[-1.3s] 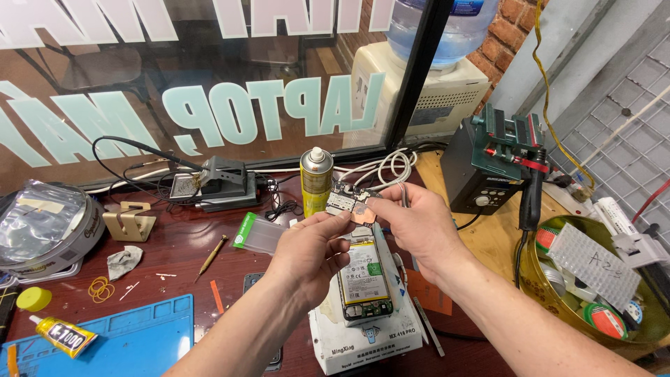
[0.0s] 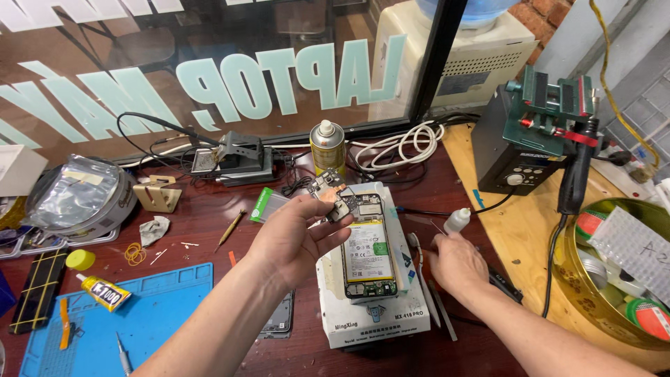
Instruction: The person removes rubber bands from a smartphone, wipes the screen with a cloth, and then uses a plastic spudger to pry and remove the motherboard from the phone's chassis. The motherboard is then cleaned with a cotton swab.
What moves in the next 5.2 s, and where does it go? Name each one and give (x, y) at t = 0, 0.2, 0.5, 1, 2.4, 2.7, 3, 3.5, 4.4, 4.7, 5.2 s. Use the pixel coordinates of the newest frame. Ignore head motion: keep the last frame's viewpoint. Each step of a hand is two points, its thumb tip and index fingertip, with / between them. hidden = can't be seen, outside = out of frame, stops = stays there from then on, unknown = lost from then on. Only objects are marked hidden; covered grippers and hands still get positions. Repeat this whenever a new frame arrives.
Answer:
phone motherboard: (329, 195) (325, 198) (312, 200) (269, 186) (256, 173) (262, 172) (261, 173) (263, 177) (269, 178) (272, 182) (303, 197)
white and purple toothbrush: (424, 279) (424, 279) (419, 273) (375, 140) (284, 179) (293, 183) (306, 164) (305, 164) (298, 170) (322, 159) (315, 167)
left hand: (330, 203)/(327, 200) (318, 204)/(324, 200) (305, 206)/(314, 207) (263, 192)/(269, 194) (255, 172)/(261, 173) (263, 174)/(262, 175) (262, 174)/(257, 176) (264, 178)/(267, 177) (269, 179)/(275, 178) (274, 183)/(275, 181) (301, 200)/(301, 195)
right hand: (429, 260)/(436, 251) (414, 265)/(423, 261) (409, 263)/(422, 248) (375, 151)/(373, 134) (295, 175)/(278, 132) (305, 177)/(290, 136) (305, 172)/(288, 133) (306, 174)/(294, 140) (314, 168)/(303, 144) (324, 173)/(320, 159) (312, 176)/(311, 189)

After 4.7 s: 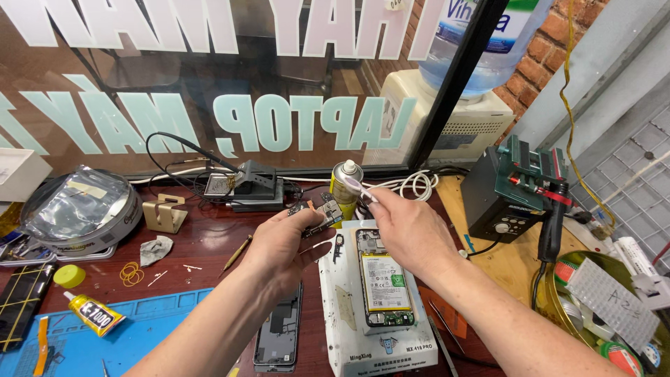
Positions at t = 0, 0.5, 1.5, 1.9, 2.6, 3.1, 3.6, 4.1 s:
phone motherboard: (317, 214) (342, 229) (323, 226) (317, 219) (318, 225) (314, 230) (316, 228) (318, 226)
white and purple toothbrush: (372, 198) (361, 204) (368, 221) (361, 217) (353, 220) (350, 223) (349, 225) (371, 211)
left hand: (319, 215)/(319, 213) (340, 232)/(338, 227) (327, 222)/(326, 223) (323, 211)/(324, 212) (322, 214)/(323, 214) (321, 214)/(322, 214) (322, 215)/(321, 217) (324, 221)/(321, 220)
right hand: (369, 210)/(361, 197) (355, 211)/(349, 223) (367, 232)/(360, 197) (366, 228)/(355, 221) (363, 225)/(359, 228) (360, 227)/(355, 227) (356, 229)/(351, 228) (368, 229)/(364, 229)

